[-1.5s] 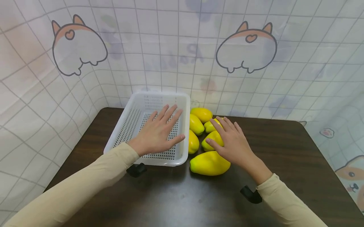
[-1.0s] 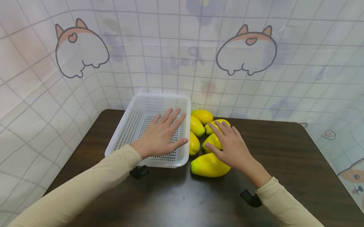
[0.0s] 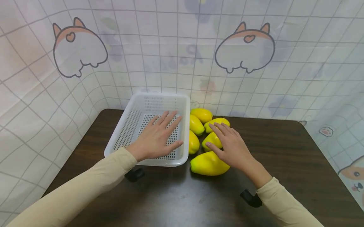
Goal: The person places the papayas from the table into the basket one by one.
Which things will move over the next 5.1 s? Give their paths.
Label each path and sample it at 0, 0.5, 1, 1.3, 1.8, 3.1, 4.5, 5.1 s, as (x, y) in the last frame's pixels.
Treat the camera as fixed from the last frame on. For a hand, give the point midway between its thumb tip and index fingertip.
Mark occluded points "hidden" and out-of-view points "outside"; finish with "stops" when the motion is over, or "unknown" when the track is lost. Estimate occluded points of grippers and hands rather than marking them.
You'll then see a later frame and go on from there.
right hand: (207, 134) (210, 135) (212, 137) (214, 139) (216, 141) (217, 147) (212, 152) (211, 154)

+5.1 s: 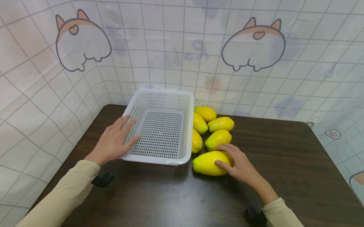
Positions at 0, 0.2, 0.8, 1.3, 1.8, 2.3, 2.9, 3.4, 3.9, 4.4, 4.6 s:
large yellow papaya: (213, 163) (213, 163) (213, 163) (213, 163) (213, 163) (213, 163) (212, 163) (213, 162) (216, 160) (219, 154) (220, 151)
left hand: (139, 128) (137, 127) (133, 126) (128, 123) (125, 122) (124, 124) stops
right hand: (215, 154) (215, 154) (215, 154) (214, 155) (214, 155) (213, 157) (213, 157) (214, 158) (217, 156) (221, 150) (223, 147)

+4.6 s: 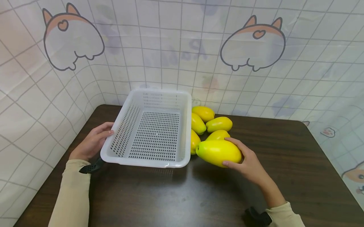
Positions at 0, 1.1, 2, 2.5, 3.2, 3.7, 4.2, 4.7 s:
large yellow papaya: (219, 153) (213, 140) (204, 135) (199, 133) (194, 134) (187, 136) (183, 138) (180, 141)
right hand: (222, 148) (217, 137) (208, 132) (203, 131) (199, 131) (192, 133) (187, 134) (185, 136)

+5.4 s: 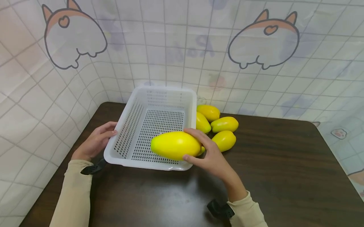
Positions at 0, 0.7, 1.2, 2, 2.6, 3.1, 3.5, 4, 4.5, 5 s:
large yellow papaya: (176, 146) (174, 150) (156, 139) stops
right hand: (183, 142) (177, 145) (184, 142) (224, 125) (228, 125) (232, 127) (233, 127) (230, 131) (229, 133) (228, 133)

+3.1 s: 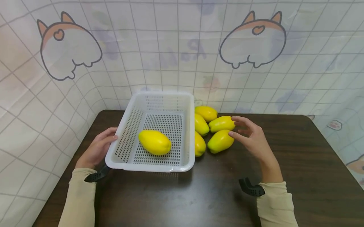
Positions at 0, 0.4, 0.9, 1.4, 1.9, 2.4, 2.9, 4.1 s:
right hand: (228, 125) (229, 126) (227, 129) (226, 132) (225, 132) (223, 133) (223, 135) (220, 142)

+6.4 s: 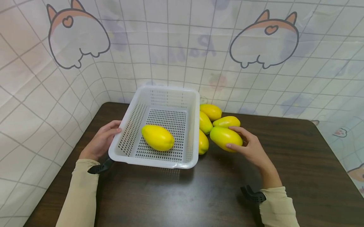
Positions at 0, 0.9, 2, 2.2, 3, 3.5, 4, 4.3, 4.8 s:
yellow-green papaya: (226, 139) (221, 132) (212, 129) (209, 130) (201, 133) (195, 137) (189, 139) (178, 146) (165, 150)
right hand: (226, 134) (222, 129) (213, 127) (211, 128) (203, 132) (196, 134) (191, 136) (190, 137) (198, 132)

